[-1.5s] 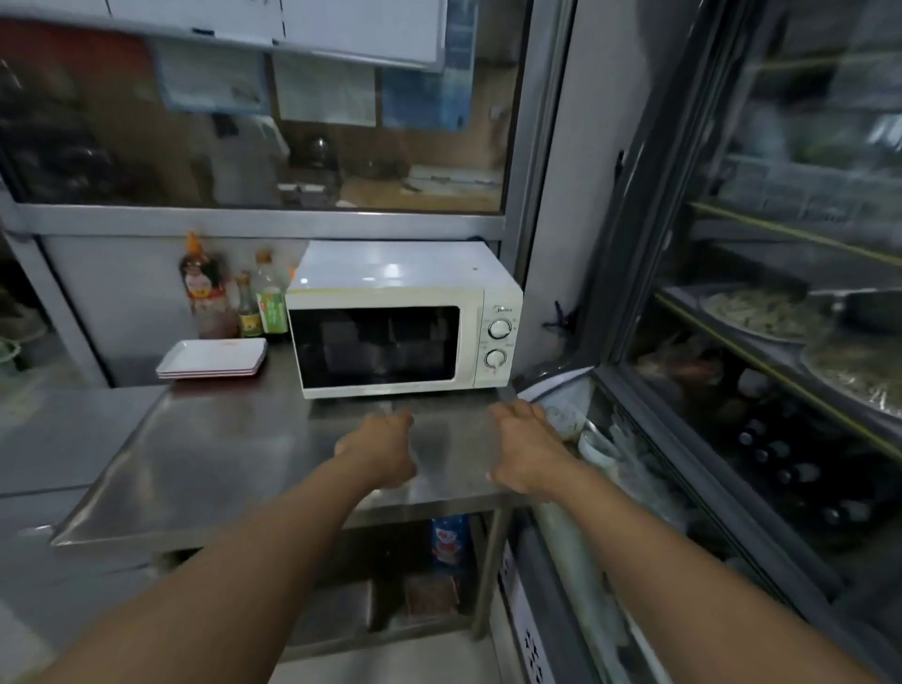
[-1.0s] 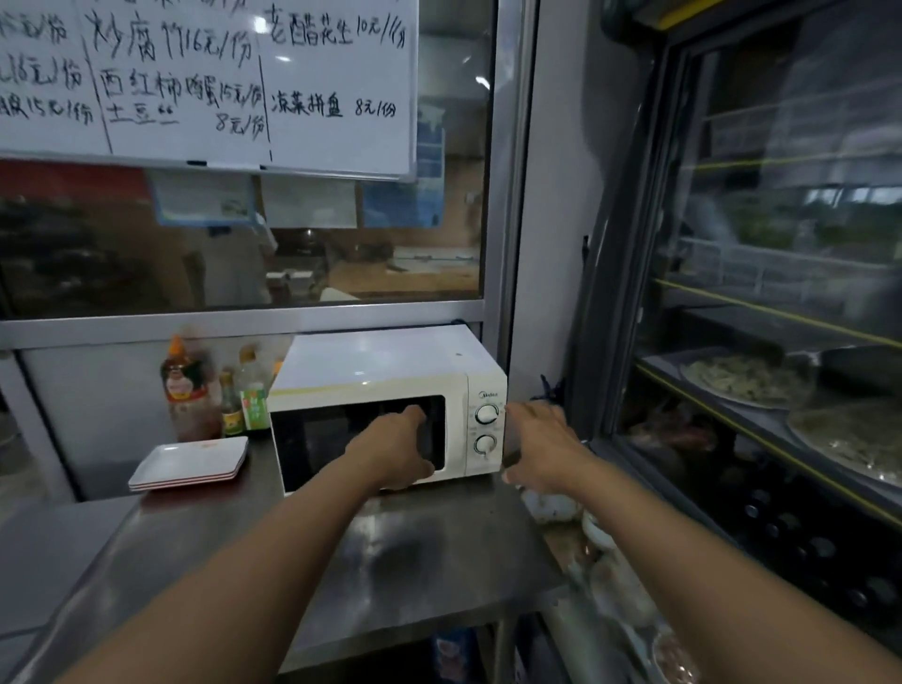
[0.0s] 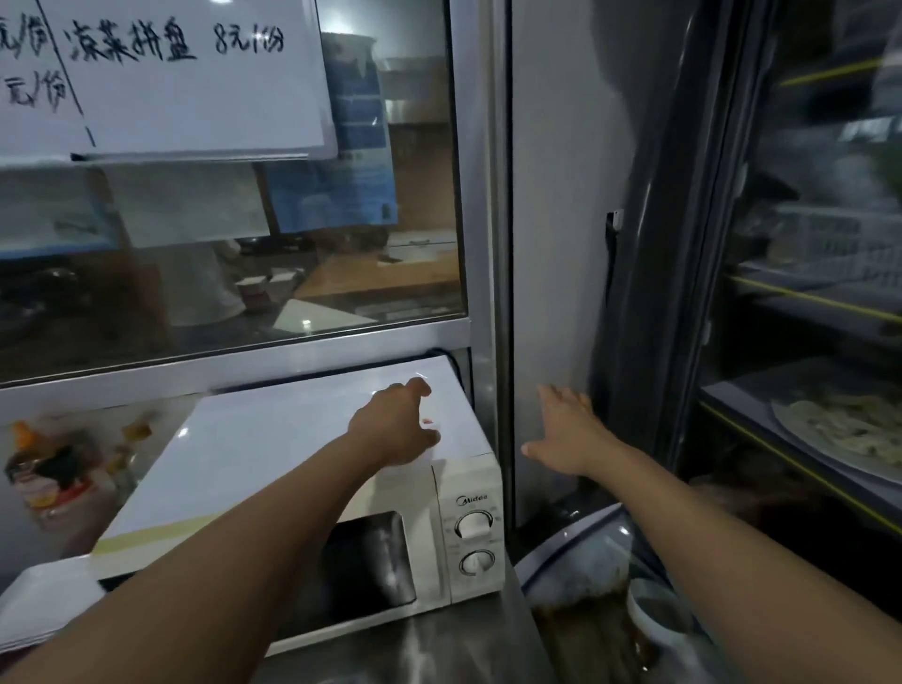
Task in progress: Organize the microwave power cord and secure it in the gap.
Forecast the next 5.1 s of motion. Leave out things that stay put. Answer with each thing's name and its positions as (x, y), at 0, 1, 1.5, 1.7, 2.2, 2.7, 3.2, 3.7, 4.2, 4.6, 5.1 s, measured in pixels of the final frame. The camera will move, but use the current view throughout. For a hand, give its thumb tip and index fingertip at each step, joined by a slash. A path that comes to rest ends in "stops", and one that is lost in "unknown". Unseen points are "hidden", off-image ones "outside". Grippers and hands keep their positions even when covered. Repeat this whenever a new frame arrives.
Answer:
black power cord with plug: (450, 357) (450, 357) (468, 367) (469, 369) (494, 361) (520, 338) (518, 329) (513, 299) (515, 269) (536, 239) (557, 194)
left hand: (437, 429)/(426, 384) (448, 359)/(441, 346) (441, 357)/(437, 347) (445, 356)/(441, 347) (462, 357)/(461, 344) (494, 348)/(493, 336) (490, 327)/(489, 331) (467, 301)/(471, 298) (490, 264)/(492, 266) (483, 245)/(488, 241) (506, 194)/(511, 196)
right hand: (519, 445)/(538, 387) (475, 412)/(489, 392) (463, 422)/(467, 410) (462, 425)/(463, 418) (507, 402)/(510, 407) (524, 355)/(523, 354) (518, 355)/(513, 349) (529, 329)/(527, 335) (519, 294)/(513, 292) (563, 273)/(561, 282) (588, 259)/(588, 270)

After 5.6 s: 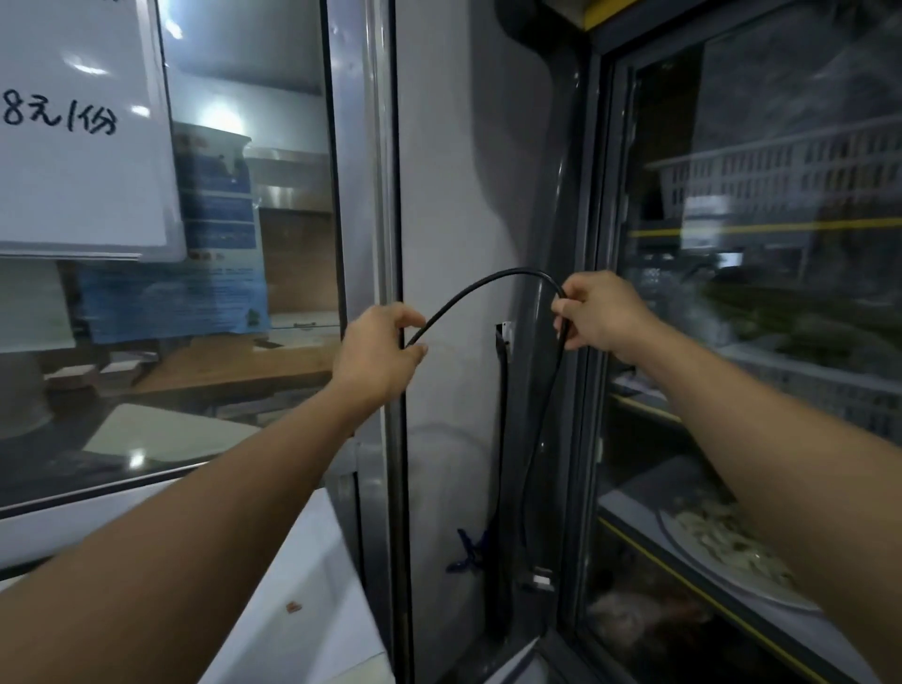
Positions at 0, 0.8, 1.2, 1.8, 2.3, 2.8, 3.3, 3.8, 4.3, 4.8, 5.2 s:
black power cord with plug: (514, 271) (518, 254) (517, 266) (460, 350) (467, 361) (468, 414) (399, 424) (383, 432) (377, 449) (369, 457) (367, 458)
left hand: (424, 340)/(422, 314) (431, 382)/(397, 353) (422, 372)/(411, 368) (418, 392)/(413, 389) (381, 423)/(381, 424) (374, 421)/(373, 422) (357, 439)/(361, 438) (353, 446)/(358, 444) (338, 454)/(344, 450) (332, 459)/(333, 442) (310, 472)/(318, 461)
right hand: (555, 300)/(554, 314) (548, 277)/(540, 282) (552, 292)/(544, 297) (462, 348)/(460, 336) (492, 354)/(484, 356) (387, 443)/(401, 401) (416, 429)/(418, 438) (392, 430)/(384, 438) (359, 488)/(382, 452) (371, 467)/(386, 480) (373, 467)/(384, 479)

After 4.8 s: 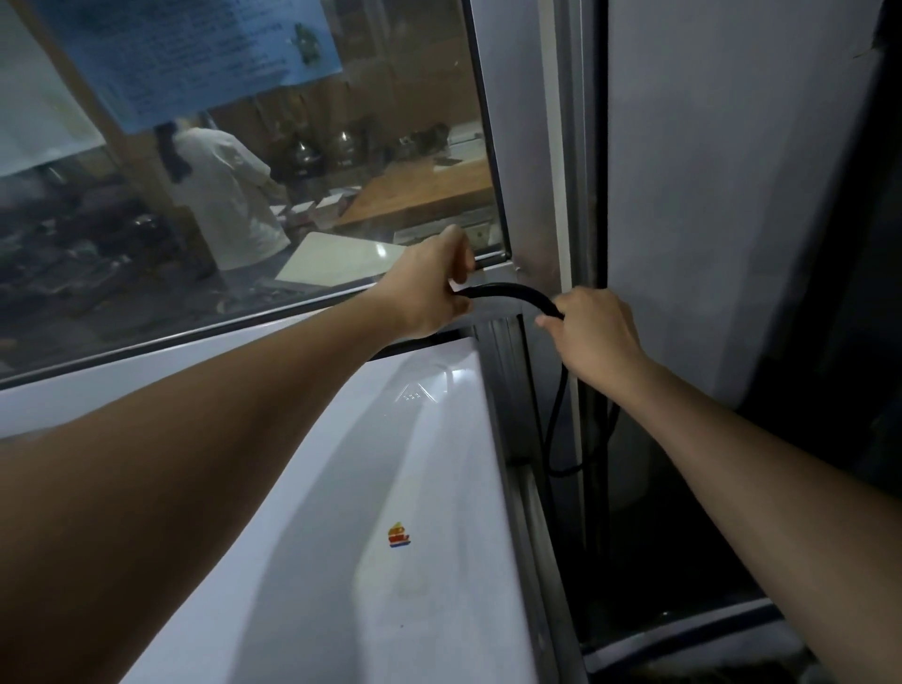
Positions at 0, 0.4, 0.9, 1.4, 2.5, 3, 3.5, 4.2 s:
black power cord with plug: (533, 296) (530, 298) (529, 283) (536, 290) (556, 326) (553, 313) (536, 297) (525, 336)
left hand: (470, 300)/(470, 272) (439, 318)/(453, 301) (439, 311)/(445, 284) (439, 304)/(461, 271) (460, 309)/(479, 298) (451, 309)/(463, 294) (443, 303)/(457, 288) (439, 328)/(438, 299)
right hand: (539, 310)/(563, 336) (542, 311)/(560, 332) (549, 289)/(556, 293) (544, 299)/(557, 309) (594, 376)/(602, 367) (587, 350)/(595, 362) (536, 340)/(533, 357) (539, 391)/(553, 402)

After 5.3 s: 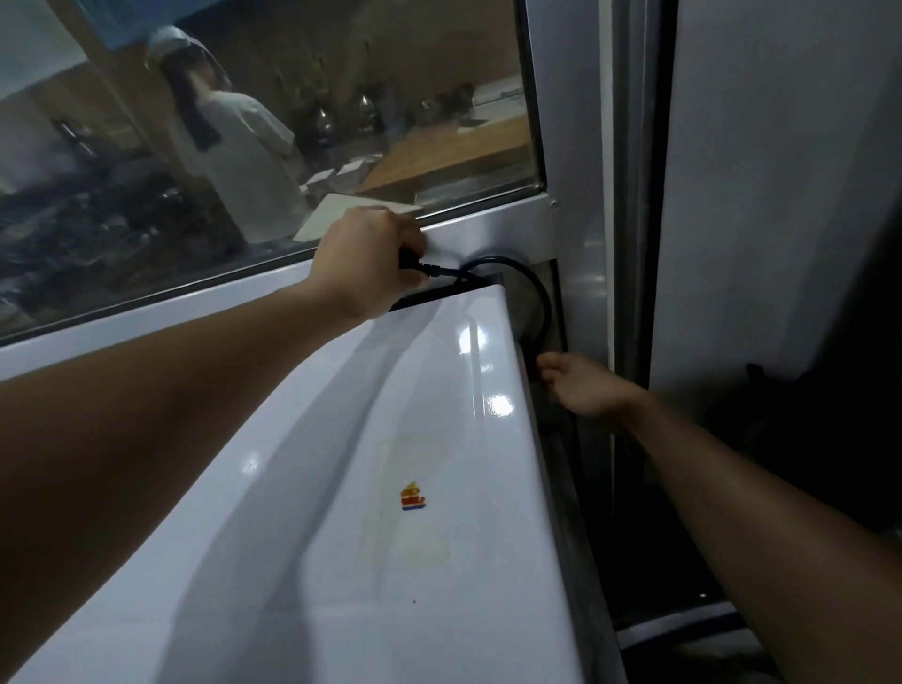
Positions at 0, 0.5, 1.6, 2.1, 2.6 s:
left hand: (421, 268)/(421, 250) (421, 268)/(424, 254) (394, 285)/(410, 269) (387, 296)/(397, 281) (383, 295)/(401, 279)
right hand: (553, 385)/(524, 386) (570, 376)/(561, 374) (548, 349)/(566, 284) (539, 346)/(549, 273) (533, 346)/(545, 274)

